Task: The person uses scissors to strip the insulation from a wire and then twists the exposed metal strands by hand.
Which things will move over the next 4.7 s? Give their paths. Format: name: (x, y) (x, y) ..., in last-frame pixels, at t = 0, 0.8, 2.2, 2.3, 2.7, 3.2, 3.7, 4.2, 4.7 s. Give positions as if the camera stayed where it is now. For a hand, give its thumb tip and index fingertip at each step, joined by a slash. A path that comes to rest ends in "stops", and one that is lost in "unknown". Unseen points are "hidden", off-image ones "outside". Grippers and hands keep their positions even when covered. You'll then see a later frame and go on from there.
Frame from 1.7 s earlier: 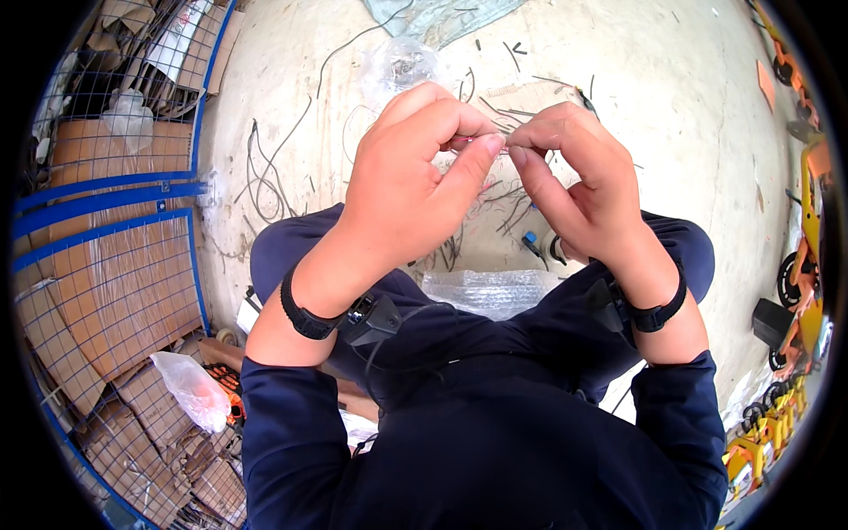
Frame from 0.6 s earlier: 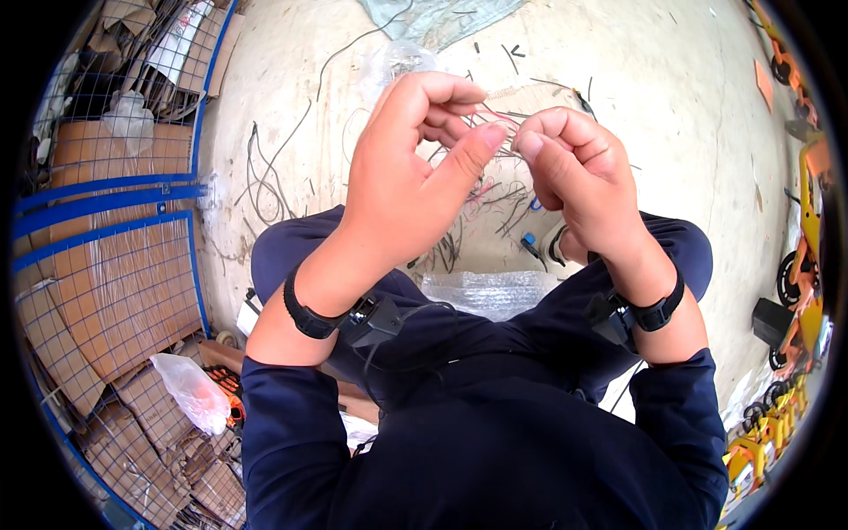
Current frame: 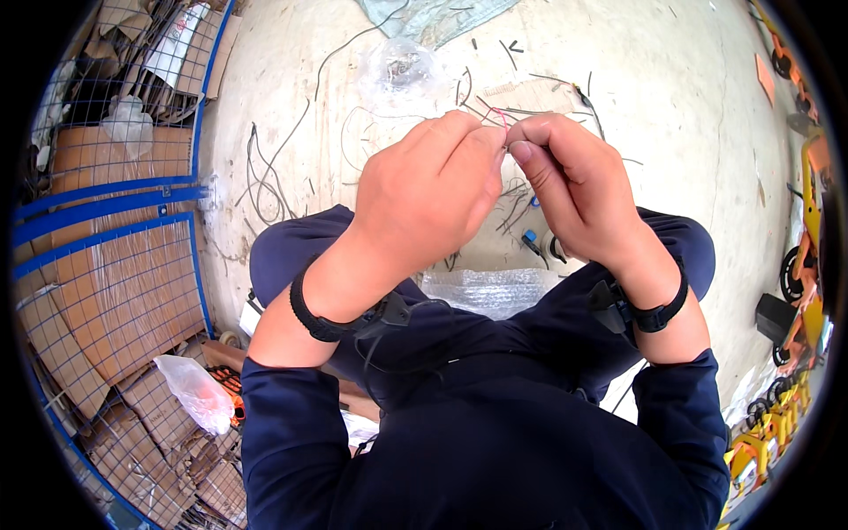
thin red wire: (505, 132) (505, 170) (512, 169) (512, 168) (509, 131) (510, 134) (508, 147) (505, 166) (502, 173)
left hand: (483, 153)/(498, 134) (478, 175)/(487, 168) (498, 169)/(494, 176) (499, 167)/(496, 171) (493, 134)/(484, 118) (488, 156)/(499, 135) (471, 168)/(487, 156) (482, 175)/(486, 172) (489, 179)/(473, 189)
right hand: (519, 152)/(516, 143) (522, 167)/(509, 174) (536, 173)/(523, 174) (533, 170)/(517, 175) (539, 145)/(519, 150) (524, 159)/(519, 146) (522, 173)/(516, 165) (526, 176)/(510, 173) (518, 194)/(506, 194)

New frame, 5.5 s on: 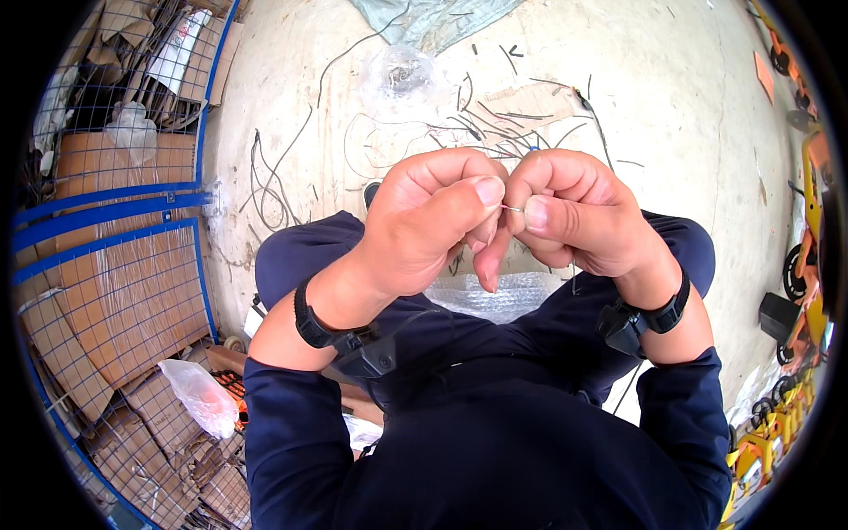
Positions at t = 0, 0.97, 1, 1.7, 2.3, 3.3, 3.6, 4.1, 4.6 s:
thin red wire: (510, 208) (516, 160) (520, 159) (536, 172) (520, 180) (516, 200) (511, 212) (506, 198) (509, 197)
left hand: (488, 175)/(476, 227) (448, 128)/(491, 152) (464, 135)/(501, 143) (504, 200)/(509, 176) (497, 196)/(488, 185) (494, 197)/(486, 199) (504, 207)/(482, 216) (476, 165)/(479, 219) (508, 205)/(490, 213)
right hand: (538, 205)/(514, 220) (553, 170)/(526, 189) (556, 167)/(529, 186) (561, 159)/(550, 198) (537, 169)/(525, 182) (521, 207)/(516, 211) (524, 220)/(512, 223) (531, 206)/(512, 220) (531, 209)/(517, 213)

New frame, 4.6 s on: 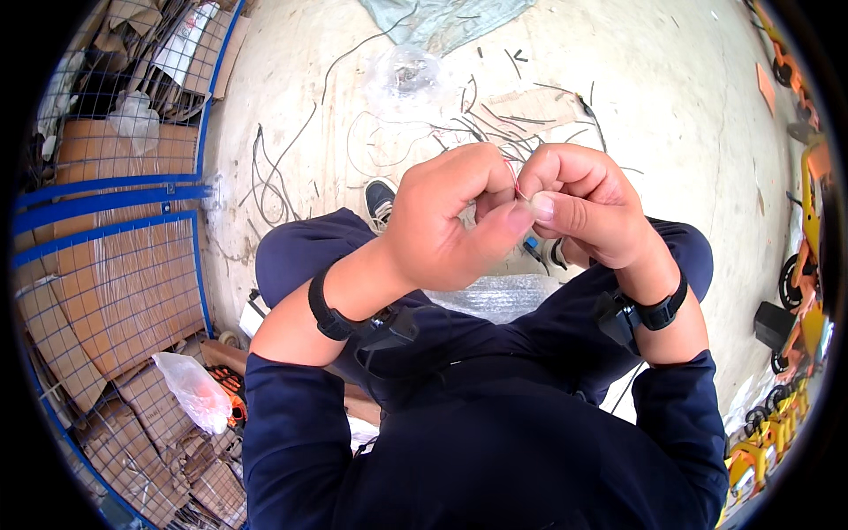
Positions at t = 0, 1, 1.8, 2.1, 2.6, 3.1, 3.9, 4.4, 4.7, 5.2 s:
thin red wire: (519, 192) (525, 190) (524, 181) (546, 174) (533, 185) (529, 182) (524, 174) (510, 169) (492, 142) (479, 119)
left hand: (519, 200)/(500, 208) (509, 187)/(494, 193) (510, 176)/(508, 211) (524, 176)/(529, 155) (506, 195)/(505, 186) (496, 177)/(507, 173) (497, 175)/(499, 160) (503, 150)/(508, 168) (490, 128)/(499, 137) (451, 101)/(475, 113)
right hand: (541, 204)/(527, 208) (533, 203)/(529, 209) (561, 191)/(537, 204) (572, 187)/(550, 192) (558, 191)/(551, 189) (548, 185)/(533, 187) (546, 190)/(531, 187) (536, 190)/(527, 173) (523, 189)/(516, 176) (502, 213)/(494, 200)

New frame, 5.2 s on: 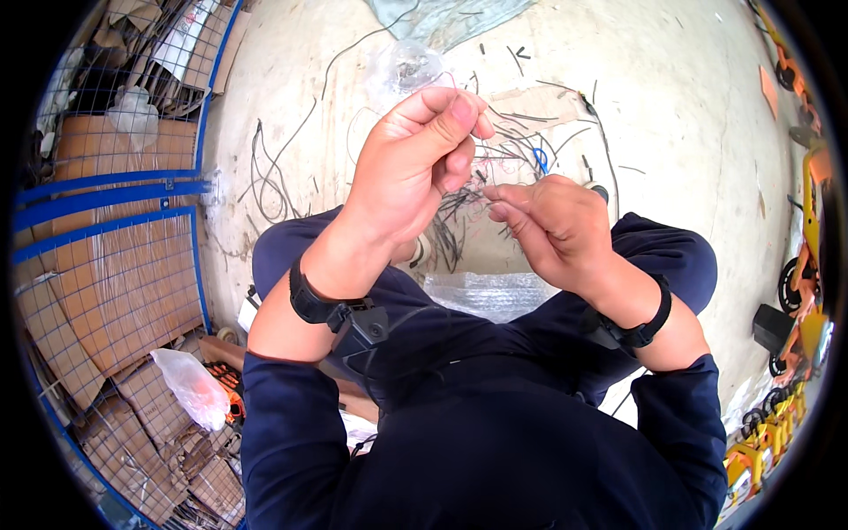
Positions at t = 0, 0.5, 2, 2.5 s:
thin red wire: (482, 117) (505, 151) (501, 198) (492, 129)
blue-handled scissors: (541, 176) (541, 176) (542, 182) (576, 98)
left hand: (454, 97)/(478, 110) (503, 144)/(509, 134) (488, 206)/(489, 208) (479, 133)/(497, 142)
right hand: (504, 213)/(496, 199) (518, 197)/(514, 183) (544, 186)/(553, 187) (584, 109)/(588, 107)

